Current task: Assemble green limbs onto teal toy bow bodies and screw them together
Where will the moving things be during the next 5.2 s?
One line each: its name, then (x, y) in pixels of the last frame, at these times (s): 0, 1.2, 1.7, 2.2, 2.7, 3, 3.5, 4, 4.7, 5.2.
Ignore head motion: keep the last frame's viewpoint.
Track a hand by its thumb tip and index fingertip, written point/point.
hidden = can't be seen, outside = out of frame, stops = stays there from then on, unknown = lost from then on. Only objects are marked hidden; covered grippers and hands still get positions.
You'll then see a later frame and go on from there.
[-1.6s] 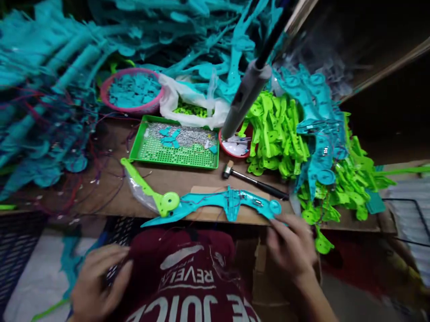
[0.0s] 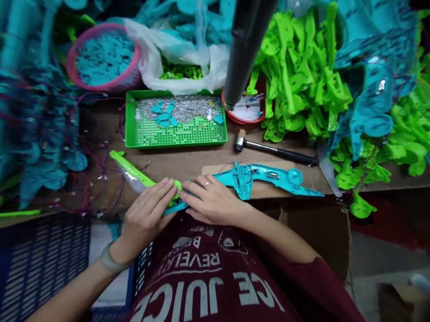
teal toy bow body: (243, 179) (243, 179) (243, 179) (243, 179) (243, 179) (243, 179) (243, 179) (243, 179) (244, 167) (244, 166)
green bow limb with clear blade: (142, 179) (151, 177) (143, 169) (142, 177) (142, 180) (143, 177) (141, 179) (140, 179) (137, 193) (119, 199)
gray electric screwdriver: (247, 45) (249, 31) (216, 67) (219, 58) outside stops
left hand: (174, 205)/(178, 188) (179, 206)/(192, 190) (160, 197)/(173, 181) (127, 194)/(121, 182) (130, 204)/(148, 188) (138, 187)/(158, 177) (146, 183)/(160, 190) (158, 187)/(165, 180) (168, 198)/(170, 196) (166, 198)/(165, 201)
right hand: (186, 206)/(181, 193) (199, 72)/(204, 42) (171, 85)/(185, 73) (166, 75)/(174, 63) (161, 178)/(149, 160) (150, 185)/(143, 176) (119, 172)/(124, 165) (65, 160)/(105, 163) (173, 197)/(171, 178) (150, 195)/(145, 192)

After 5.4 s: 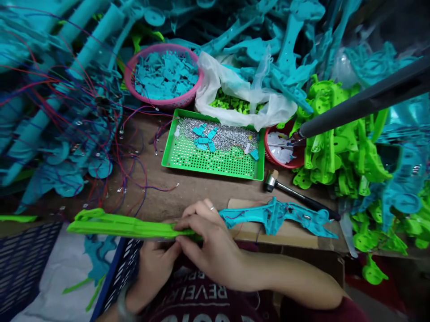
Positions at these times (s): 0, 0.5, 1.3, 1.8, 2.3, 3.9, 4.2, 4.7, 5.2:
teal toy bow body: (274, 215) (274, 215) (274, 215) (277, 206) (245, 214) stops
green bow limb with clear blade: (133, 227) (131, 237) (159, 218) (169, 209) (170, 207) (167, 203) (171, 202) (167, 196) (177, 197)
gray electric screwdriver: (366, 103) (366, 103) (366, 103) (366, 103) (366, 103) (258, 135) (266, 135) hidden hidden
left hand: (185, 233)/(179, 234) (185, 235)/(186, 229) (121, 201)/(117, 191) (170, 206)/(166, 196) (198, 245)/(206, 227) (173, 240)/(200, 233) (179, 230)/(206, 225) (184, 226)/(204, 219) (193, 234)/(210, 222)
right hand: (179, 235)/(172, 232) (179, 241)/(181, 236) (207, 225)/(195, 222) (206, 223)/(201, 210) (251, 193)/(250, 179) (216, 138)/(229, 131) (221, 139)/(234, 123) unknown

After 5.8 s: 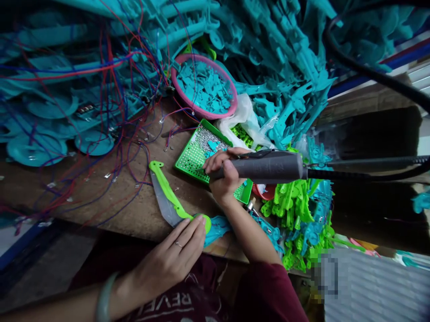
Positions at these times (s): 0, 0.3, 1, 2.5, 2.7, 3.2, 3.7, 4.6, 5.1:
green bow limb with clear blade: (174, 201) (173, 200) (174, 199) (177, 197) (171, 197) (182, 216) (175, 200) (190, 225) (176, 198)
gray electric screwdriver: (262, 167) (326, 214) (276, 222) hidden (283, 137) (335, 162) (254, 148) (303, 159) (258, 150)
left hand: (192, 248)/(206, 227) (191, 251)/(205, 229) (191, 251)/(204, 239) (198, 248)/(207, 227) (191, 236)/(195, 216) (192, 162)/(197, 150) (199, 256)/(205, 228) (202, 180)/(208, 172) (185, 249)/(205, 231)
right hand: (224, 157)/(229, 149) (244, 190)/(252, 170) (204, 204)/(192, 196) unknown

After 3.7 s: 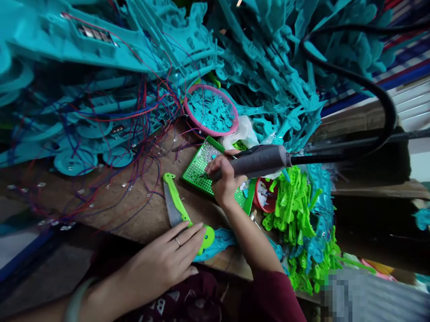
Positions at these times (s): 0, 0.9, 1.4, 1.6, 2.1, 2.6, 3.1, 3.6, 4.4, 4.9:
green bow limb with clear blade: (180, 209) (194, 233) (180, 208) (181, 206) (181, 209) (179, 205) (179, 227) (179, 209) (185, 215) (186, 221)
gray electric screwdriver: (252, 163) (293, 173) (254, 164) (251, 163) (271, 173) (228, 158) hidden (264, 166) (250, 163) (234, 159)
left hand: (201, 266)/(206, 238) (206, 191)/(211, 183) (187, 259)/(207, 241) (184, 274)/(207, 238) (194, 252)/(207, 237) (195, 250)/(205, 235) (180, 197)/(188, 192) (210, 250)/(219, 233) (175, 252)/(192, 220) (174, 235)/(186, 209)
right hand: (223, 157)/(229, 151) (248, 160)/(250, 154) (226, 158)/(229, 153) (225, 155)/(228, 152) (217, 158)/(219, 147) (169, 154)/(168, 152) (236, 191)/(232, 161) (230, 157)/(238, 150) (218, 159)/(224, 151) (181, 156)/(192, 143)

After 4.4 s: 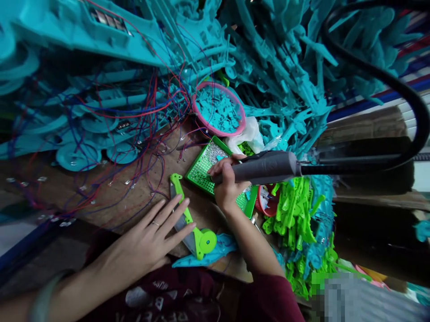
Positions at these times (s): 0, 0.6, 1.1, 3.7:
green bow limb with clear blade: (187, 216) (190, 222) (191, 224) (154, 180)
gray electric screwdriver: (259, 168) (251, 164) (227, 154) (287, 205)
left hand: (175, 253)/(195, 222) (175, 235)/(189, 210) (175, 236)/(189, 213) outside
right hand: (225, 161)/(231, 153) (190, 158)/(201, 145) (162, 160)/(170, 161) outside

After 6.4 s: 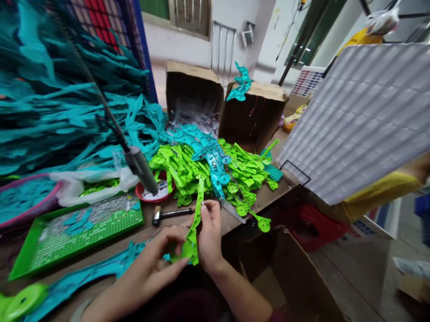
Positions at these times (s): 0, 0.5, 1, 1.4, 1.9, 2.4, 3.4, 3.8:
teal toy bow body: (129, 258) (129, 258) (129, 258) (129, 258) (129, 258) (117, 249) (88, 264) (88, 264)
green bow limb half: (194, 225) (88, 295) outside outside outside (105, 259) (78, 220) (101, 239)
left hand: (187, 253)/(185, 242) (111, 290)/(121, 291) (89, 321)/(113, 310) (112, 298)/(106, 313) (119, 297)/(111, 311) (109, 249)/(128, 255) (88, 227)/(104, 226) (108, 241)/(121, 239)
right hand: (204, 201)/(204, 202) (130, 250)/(122, 259) (104, 288)/(93, 289) (95, 295)/(87, 293) (114, 290)/(99, 289) (132, 239)/(137, 239) (105, 223)/(119, 223) (114, 213)/(112, 213)

